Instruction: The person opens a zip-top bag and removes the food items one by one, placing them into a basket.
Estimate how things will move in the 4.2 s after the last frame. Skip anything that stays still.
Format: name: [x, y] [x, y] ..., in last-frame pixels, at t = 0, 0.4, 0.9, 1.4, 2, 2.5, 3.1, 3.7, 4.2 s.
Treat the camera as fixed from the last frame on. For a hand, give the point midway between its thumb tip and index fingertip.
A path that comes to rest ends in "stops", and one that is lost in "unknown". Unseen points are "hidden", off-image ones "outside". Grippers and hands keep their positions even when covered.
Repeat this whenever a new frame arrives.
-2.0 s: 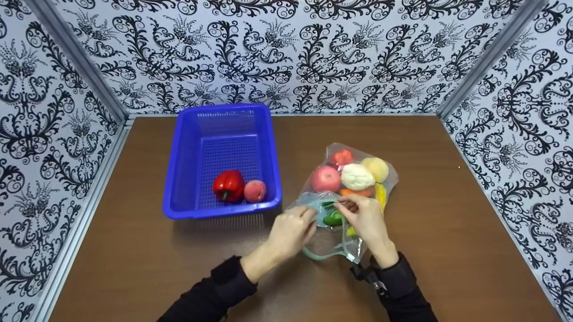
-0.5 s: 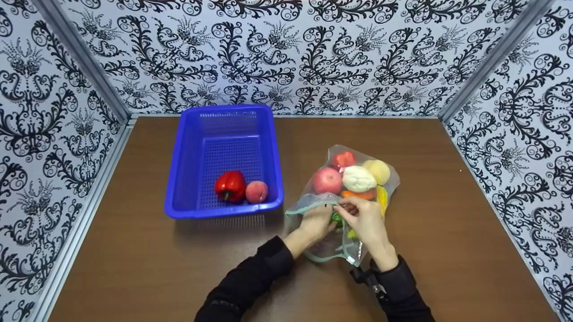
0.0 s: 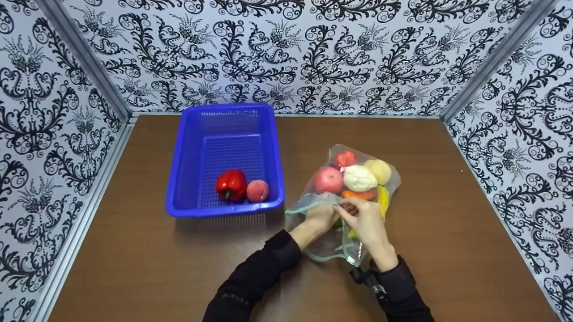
orange carrot with green leaves: [356, 195] [355, 195] [354, 196] [334, 212] [331, 216] [319, 223] [310, 226] [267, 177] [238, 156]

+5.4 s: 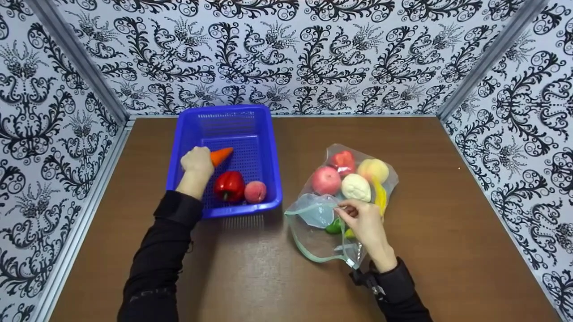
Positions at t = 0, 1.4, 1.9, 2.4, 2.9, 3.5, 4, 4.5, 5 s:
orange carrot with green leaves: [218, 157] [206, 172] stops
left hand: [207, 164] [253, 173] [292, 194] [326, 227] [340, 235] [343, 228] [343, 225] [343, 230] [333, 236]

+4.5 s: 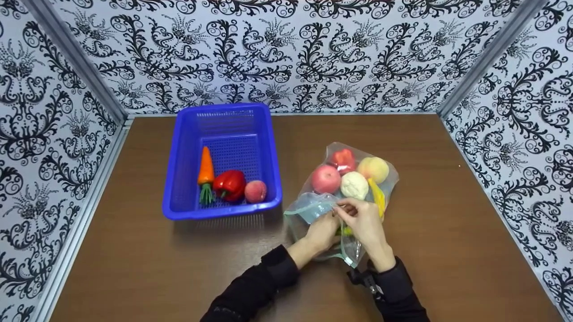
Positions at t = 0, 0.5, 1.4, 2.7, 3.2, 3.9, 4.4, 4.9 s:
green cucumber: hidden [333, 226] [312, 232] [260, 176] [245, 156] [250, 165] stops
left hand: [344, 229] [333, 235] [308, 241] [258, 187] [243, 163] [246, 166] [248, 169] [259, 171]

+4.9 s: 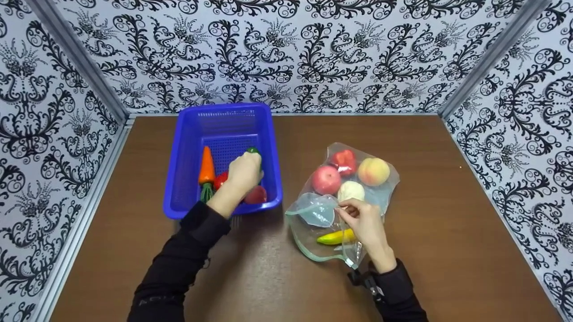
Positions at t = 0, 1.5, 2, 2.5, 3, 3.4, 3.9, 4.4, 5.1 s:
yellow banana: [340, 237] [340, 237] [343, 236] [342, 237] [344, 237] [344, 238] [341, 241] [332, 248] [307, 256]
left hand: [260, 171] [334, 249] [334, 254] [335, 244] [338, 244] [335, 244] [333, 244] [310, 250] [277, 258]

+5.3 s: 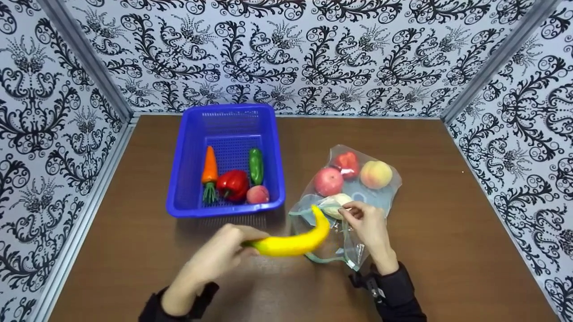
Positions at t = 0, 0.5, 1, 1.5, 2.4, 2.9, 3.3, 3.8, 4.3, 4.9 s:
yellow banana: [296, 244] [254, 161] [239, 134] [232, 142] [233, 156] stops
left hand: [266, 247] [231, 172] [223, 143] [217, 150] [216, 150] [244, 155] [275, 179] [311, 220] [330, 237] [337, 225]

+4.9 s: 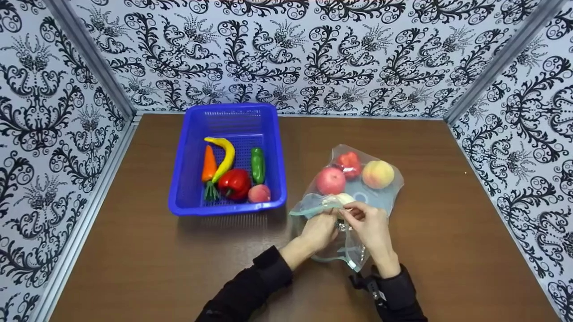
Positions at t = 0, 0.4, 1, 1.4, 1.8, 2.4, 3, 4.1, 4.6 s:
white cabbage-like vegetable: [340, 201] [345, 202] [344, 206] [335, 226] [331, 241] [315, 245] [276, 186] [249, 156] [240, 143]
left hand: [338, 225] [341, 218] [345, 221] [333, 229] [328, 244] [314, 249] [276, 193] [247, 155] [252, 158]

